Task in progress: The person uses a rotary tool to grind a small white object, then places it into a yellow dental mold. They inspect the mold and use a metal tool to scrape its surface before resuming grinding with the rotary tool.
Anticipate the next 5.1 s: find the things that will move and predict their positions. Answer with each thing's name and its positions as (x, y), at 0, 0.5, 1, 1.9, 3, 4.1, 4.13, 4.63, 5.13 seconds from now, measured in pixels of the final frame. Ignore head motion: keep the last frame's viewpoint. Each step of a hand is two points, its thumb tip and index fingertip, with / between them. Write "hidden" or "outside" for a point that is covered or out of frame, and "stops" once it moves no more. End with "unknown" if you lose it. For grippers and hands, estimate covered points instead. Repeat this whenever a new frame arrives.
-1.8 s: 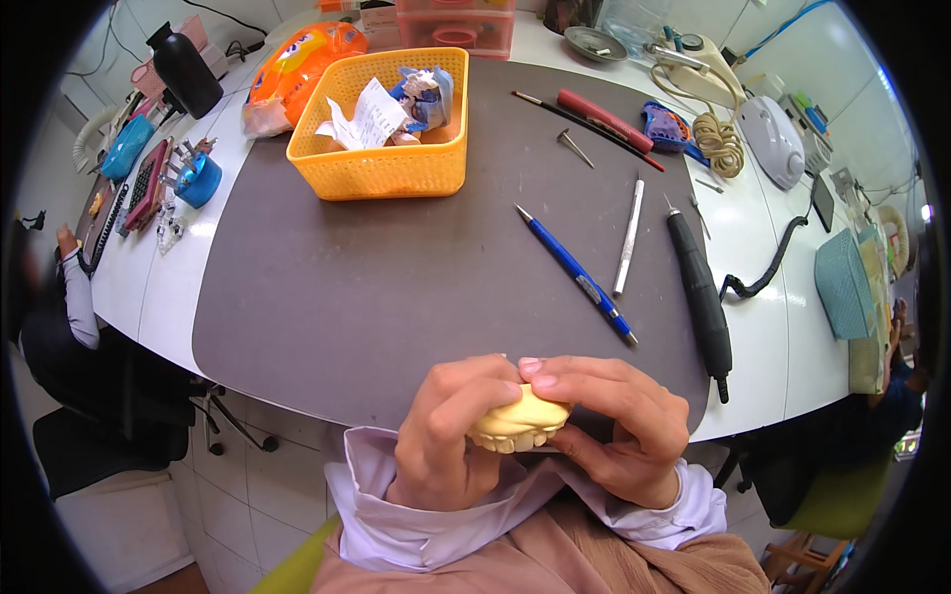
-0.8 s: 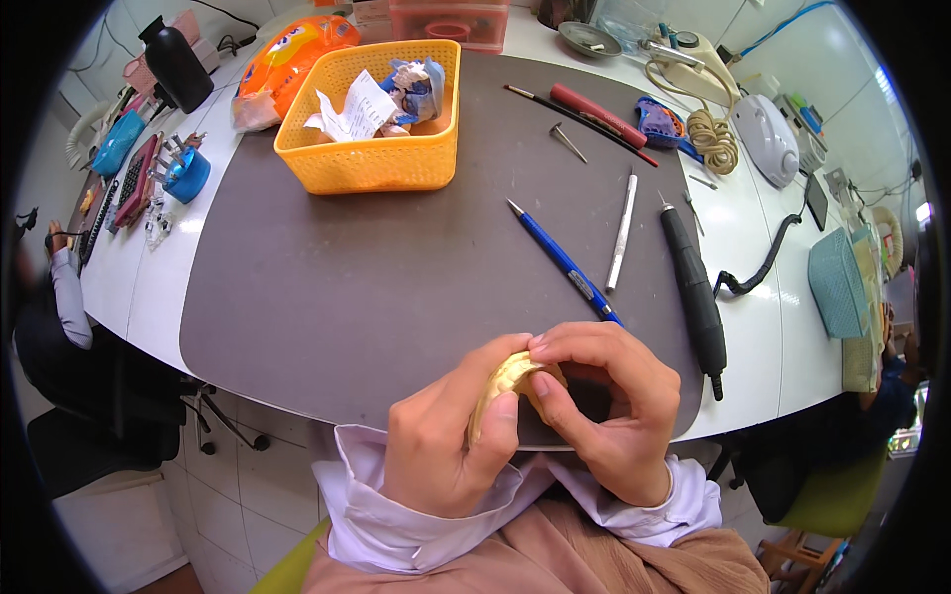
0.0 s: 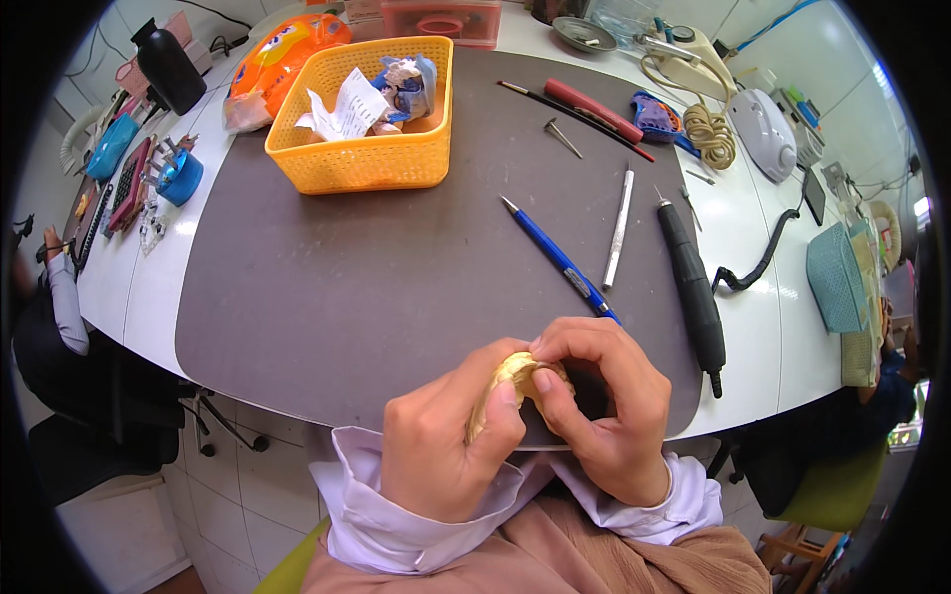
left hand: (512, 383)/(519, 352) (512, 381)/(519, 350) (510, 381)/(515, 353) (511, 380)/(515, 356) (489, 369)/(502, 358) (487, 365)/(498, 354) (486, 365)/(497, 356) (480, 378)/(492, 343) (514, 397)/(518, 347)
right hand: (540, 373)/(552, 345) (545, 371)/(550, 345) (552, 367)/(548, 349) (539, 376)/(542, 348) (545, 372)/(543, 357) (560, 372)/(539, 351) (561, 371)/(536, 350) (538, 387)/(536, 345) (545, 405)/(556, 360)

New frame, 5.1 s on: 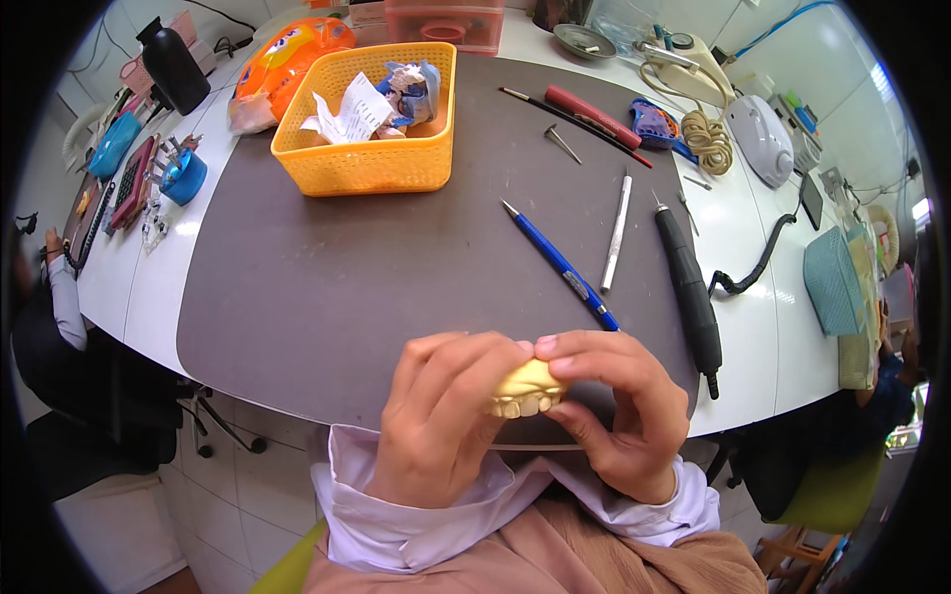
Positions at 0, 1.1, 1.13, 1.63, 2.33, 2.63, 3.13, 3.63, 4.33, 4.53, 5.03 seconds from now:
yellow dental mold: (525, 389) (529, 333) (530, 332) (528, 333) (531, 333) (533, 336) (533, 342) (532, 345) (527, 338) stops
left hand: (514, 396)/(519, 347) (478, 348)/(508, 294) (478, 348)/(507, 294) (476, 349)/(507, 292) (503, 353)/(507, 295) (505, 357)/(506, 297) (492, 359)/(507, 290) (487, 356)/(506, 290) (488, 356)/(509, 297) stops
right hand: (544, 404)/(556, 360) (549, 362)/(554, 299) (548, 362)/(554, 298) (545, 363)/(552, 298) (548, 359)/(555, 297) (549, 360)/(557, 298) (540, 375)/(558, 313) (539, 383)/(557, 318) (546, 369)/(550, 298) (546, 367)/(549, 299) unknown

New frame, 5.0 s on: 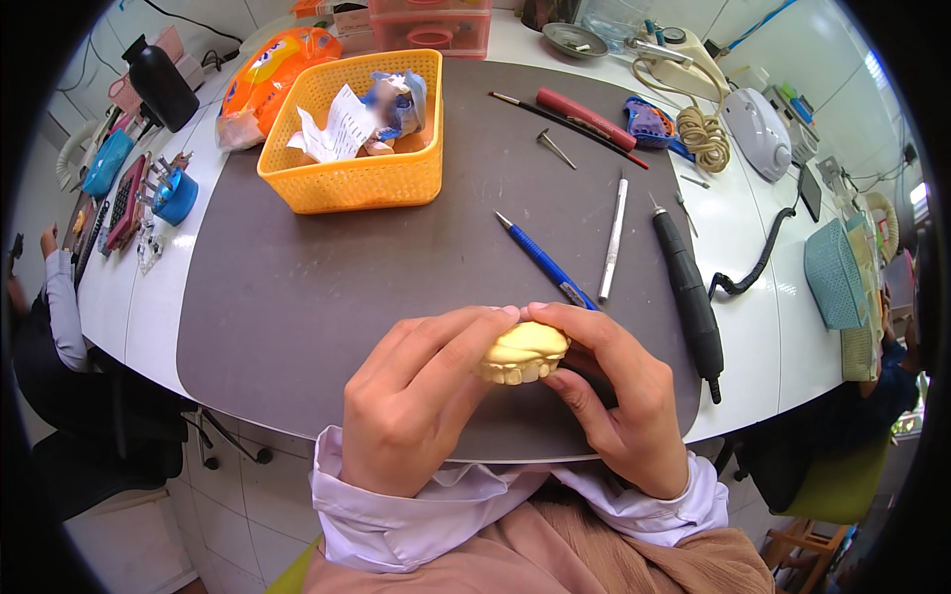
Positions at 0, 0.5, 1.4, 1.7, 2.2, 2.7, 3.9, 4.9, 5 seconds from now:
yellow dental mold: (523, 352) (524, 353) (557, 403) (536, 381) (513, 359) (508, 373) (539, 402) (501, 419) (497, 420)
left hand: (488, 370)/(501, 315) (485, 369)/(501, 316) (561, 462)/(542, 343) (556, 432)/(510, 316) (548, 402)/(460, 311) (498, 398)/(457, 309) (495, 402)/(508, 353) (524, 448)/(470, 408) (526, 446)/(474, 413)

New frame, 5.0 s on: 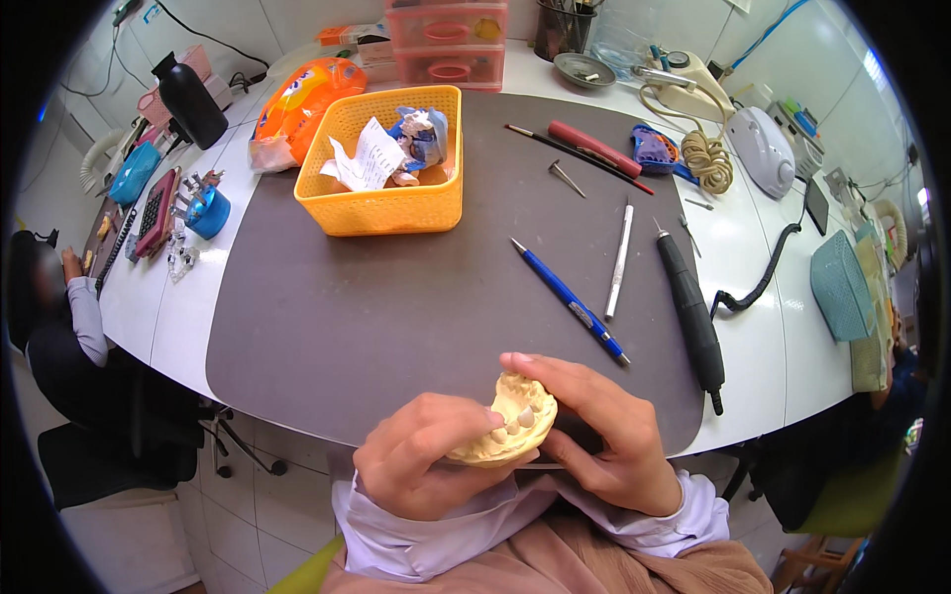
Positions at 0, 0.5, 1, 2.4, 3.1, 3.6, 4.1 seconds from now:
yellow dental mold: (510, 425) (510, 432) (513, 427) (545, 399) (515, 409) (517, 416) (513, 420)
left hand: (536, 451)/(488, 416) (540, 455)/(495, 419) (522, 456)/(490, 393) (519, 416)/(494, 349) (493, 417)/(515, 378) (498, 425)/(517, 366) (493, 419)/(519, 376)
right hand: (540, 432)/(523, 361) (540, 436)/(524, 366) (533, 448)/(542, 384) (534, 446)/(561, 391) (536, 435)/(550, 384) (544, 430)/(551, 390) (548, 433)/(522, 402)

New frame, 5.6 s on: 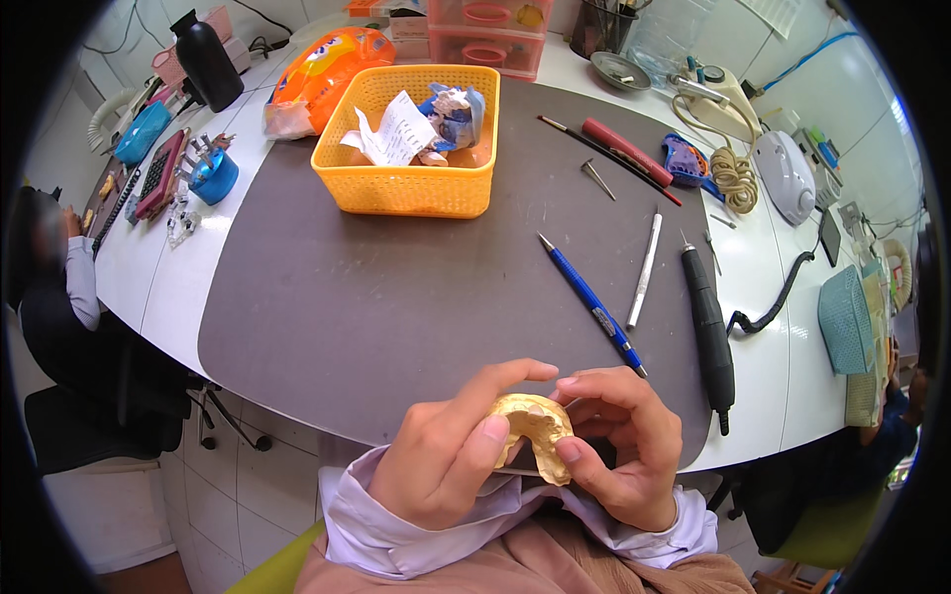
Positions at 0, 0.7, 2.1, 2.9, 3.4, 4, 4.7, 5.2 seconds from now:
yellow dental mold: (532, 426) (531, 427) (533, 437) (533, 446) (534, 440) (530, 442) (534, 440) (451, 510)
silver metal craft knife: (645, 270) (645, 270) (645, 270) (645, 270) (645, 270) (645, 270) (645, 270) (705, 221)
left hand: (497, 418)/(539, 375) (496, 424)/(539, 384) (501, 459)/(540, 394) (509, 482)/(537, 402) (506, 470)/(535, 398) (499, 458)/(533, 386) (510, 441)/(525, 410) (414, 519)/(453, 474)
right hand: (550, 443)/(567, 384) (548, 444)/(565, 388) (550, 460)/(575, 408) (550, 469)/(577, 421) (553, 464)/(577, 414) (553, 462)/(573, 408) (648, 286)/(673, 287) (716, 286)/(715, 267)

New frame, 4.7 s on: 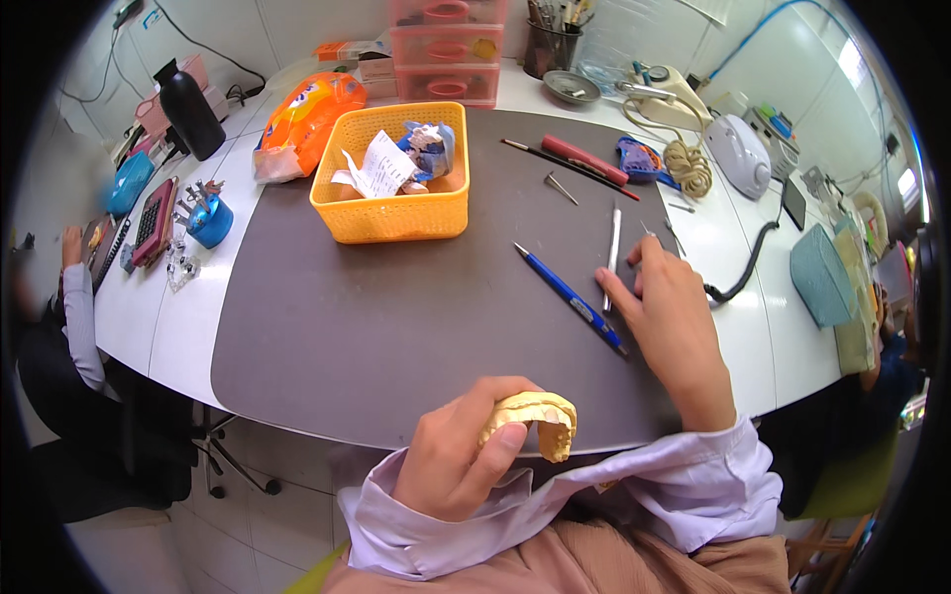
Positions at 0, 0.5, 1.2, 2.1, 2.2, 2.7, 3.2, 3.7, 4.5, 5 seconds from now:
yellow dental mold: (535, 417) (470, 492) (443, 532) (413, 548) (415, 541) (408, 542) (398, 546) (390, 552) (389, 560) (388, 565)
silver metal craft knife: (612, 257) (654, 205) (572, 475) (522, 537) (520, 537) (506, 534) (490, 538) (479, 541) (485, 549) (484, 554)
left hand: (513, 419)/(523, 394) (438, 502)/(467, 461) (425, 536)/(449, 499) (384, 566)/(423, 509) (392, 548)/(418, 506) (377, 550)/(414, 508) (374, 549)/(397, 516) (369, 554)/(388, 521) unknown
right hand: (618, 275)/(642, 272) (675, 260)/(672, 244) (590, 475)/(559, 445) (510, 547)/(494, 535) (511, 545)/(492, 533) (498, 543)/(481, 532) (484, 550)/(466, 536) (473, 552)/(454, 537) (476, 560)/(457, 544) (477, 563)/(454, 550)

